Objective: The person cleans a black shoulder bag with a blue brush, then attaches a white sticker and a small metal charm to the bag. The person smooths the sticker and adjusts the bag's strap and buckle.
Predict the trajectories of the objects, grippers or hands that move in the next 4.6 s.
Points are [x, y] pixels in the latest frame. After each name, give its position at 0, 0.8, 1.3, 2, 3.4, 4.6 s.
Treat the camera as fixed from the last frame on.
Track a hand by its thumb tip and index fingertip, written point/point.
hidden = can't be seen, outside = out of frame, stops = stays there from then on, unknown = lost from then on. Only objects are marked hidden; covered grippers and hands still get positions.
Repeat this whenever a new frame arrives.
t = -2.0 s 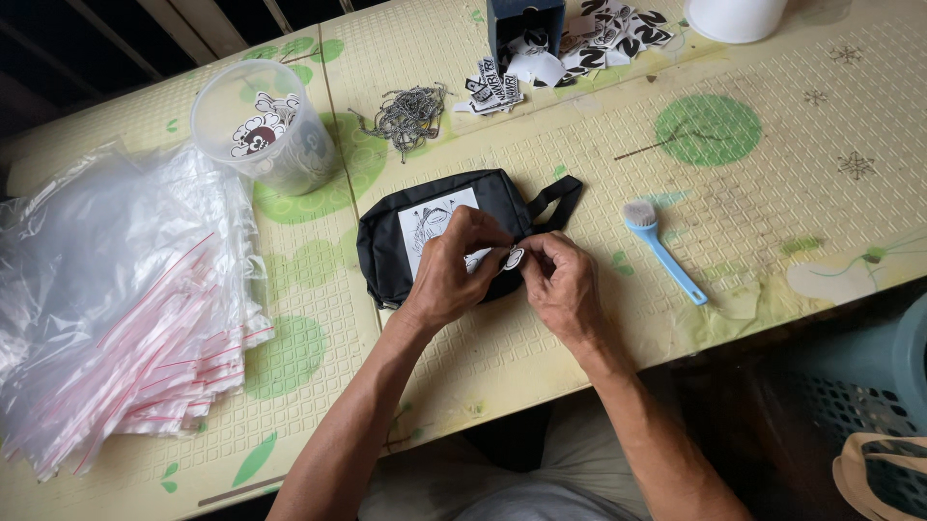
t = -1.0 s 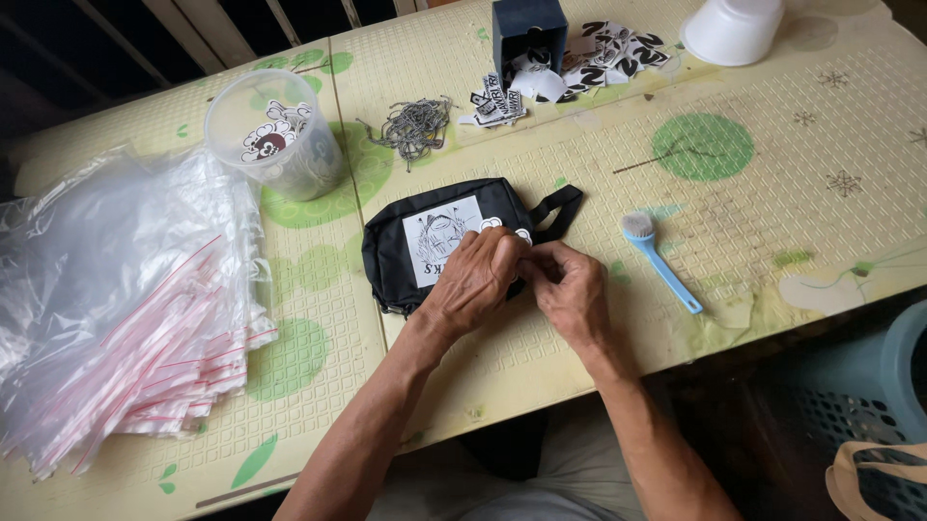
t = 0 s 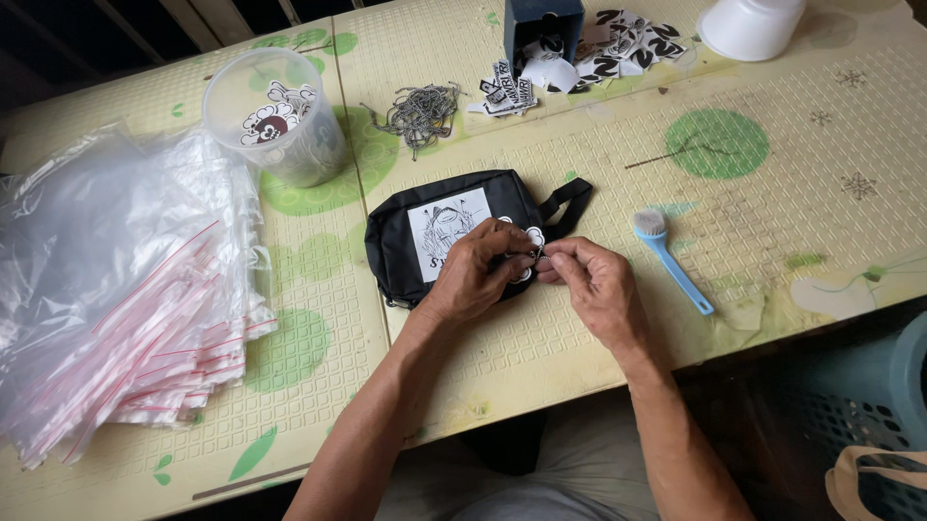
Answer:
right hand: [554, 255]/[541, 253] [537, 259]/[547, 245] [542, 275]/[553, 233] [540, 255]/[549, 232] [541, 254]/[540, 237] [539, 251]/[533, 248]

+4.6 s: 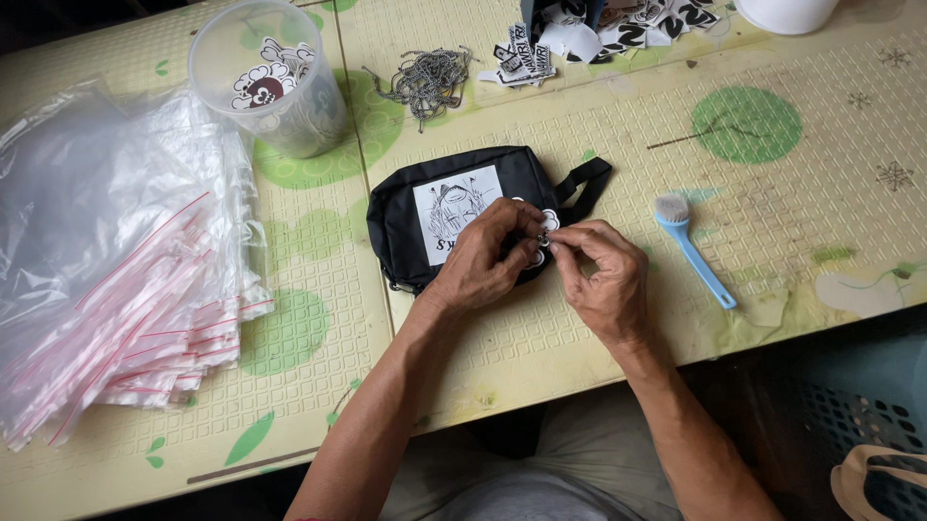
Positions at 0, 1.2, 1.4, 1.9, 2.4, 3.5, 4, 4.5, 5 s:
right hand: [556, 238]/[550, 234] [559, 239]/[567, 230] stops

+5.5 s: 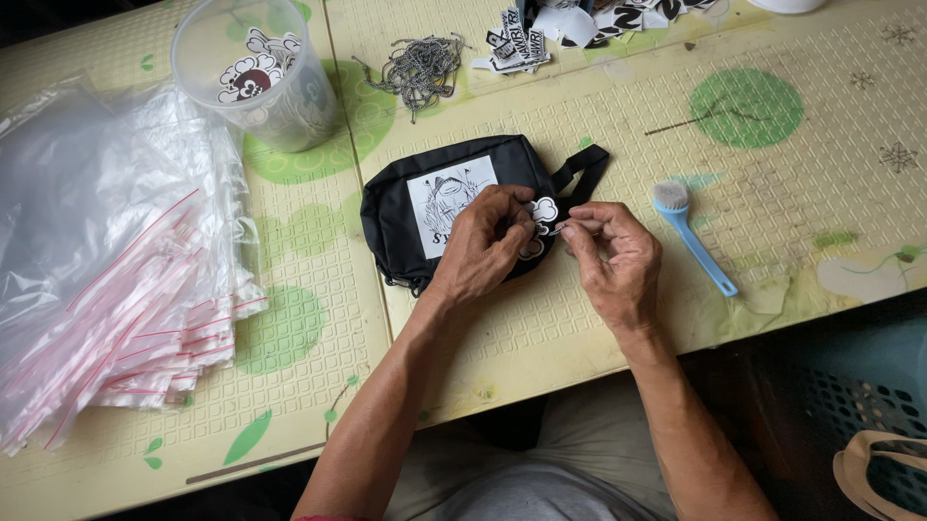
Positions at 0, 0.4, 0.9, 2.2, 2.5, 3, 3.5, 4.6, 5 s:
right hand: [567, 225]/[571, 215] [563, 226]/[567, 214] [564, 226]/[570, 215] [566, 235]/[565, 217] [555, 241]/[555, 219] [556, 233]/[570, 217] [551, 231]/[575, 219] stops

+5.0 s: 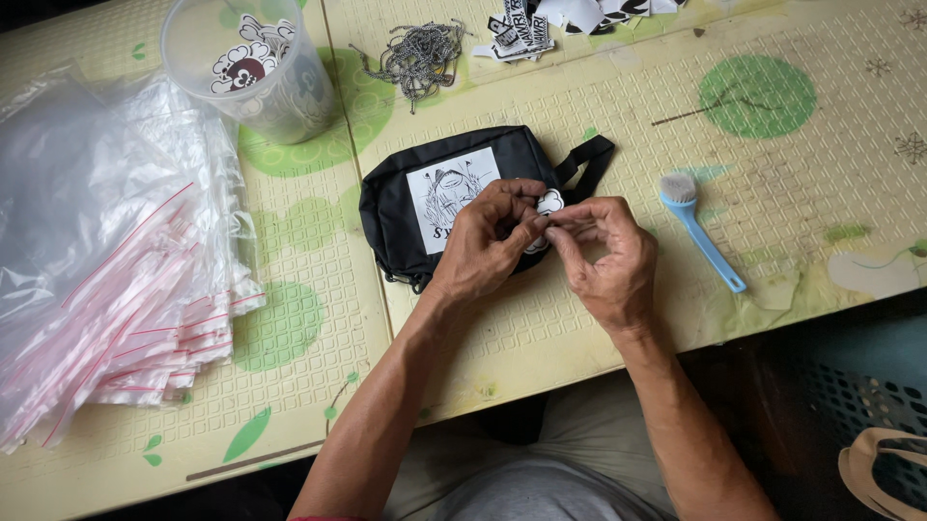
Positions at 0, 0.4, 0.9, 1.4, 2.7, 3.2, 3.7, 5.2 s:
left hand: [541, 222]/[540, 230] [538, 215]/[538, 221] [528, 213]/[523, 203] [540, 211]/[535, 193] [544, 228]/[538, 207] [534, 221]/[554, 210] [538, 237]/[546, 213] [536, 219]/[534, 203]

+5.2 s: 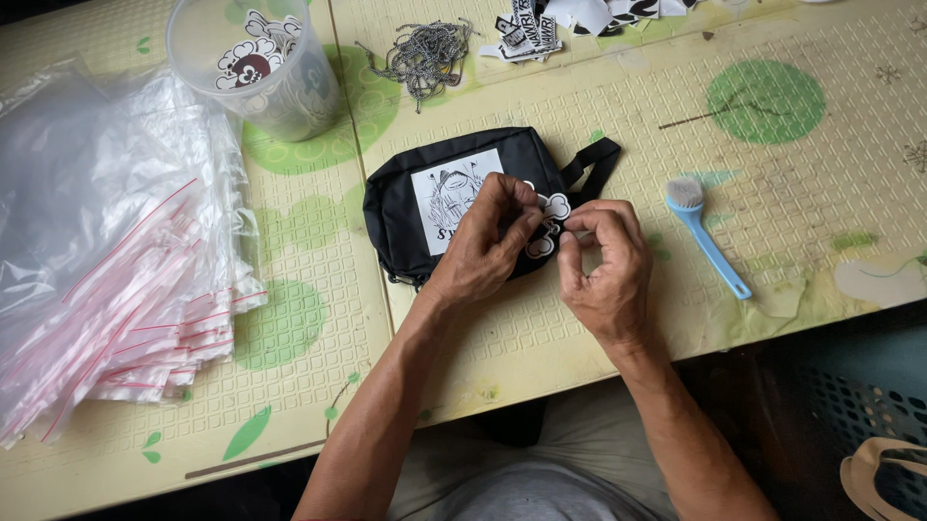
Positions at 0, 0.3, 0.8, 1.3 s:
left hand: [542, 221]/[541, 205] [538, 217]/[537, 203] [560, 254]/[562, 206] [550, 252]/[552, 205]

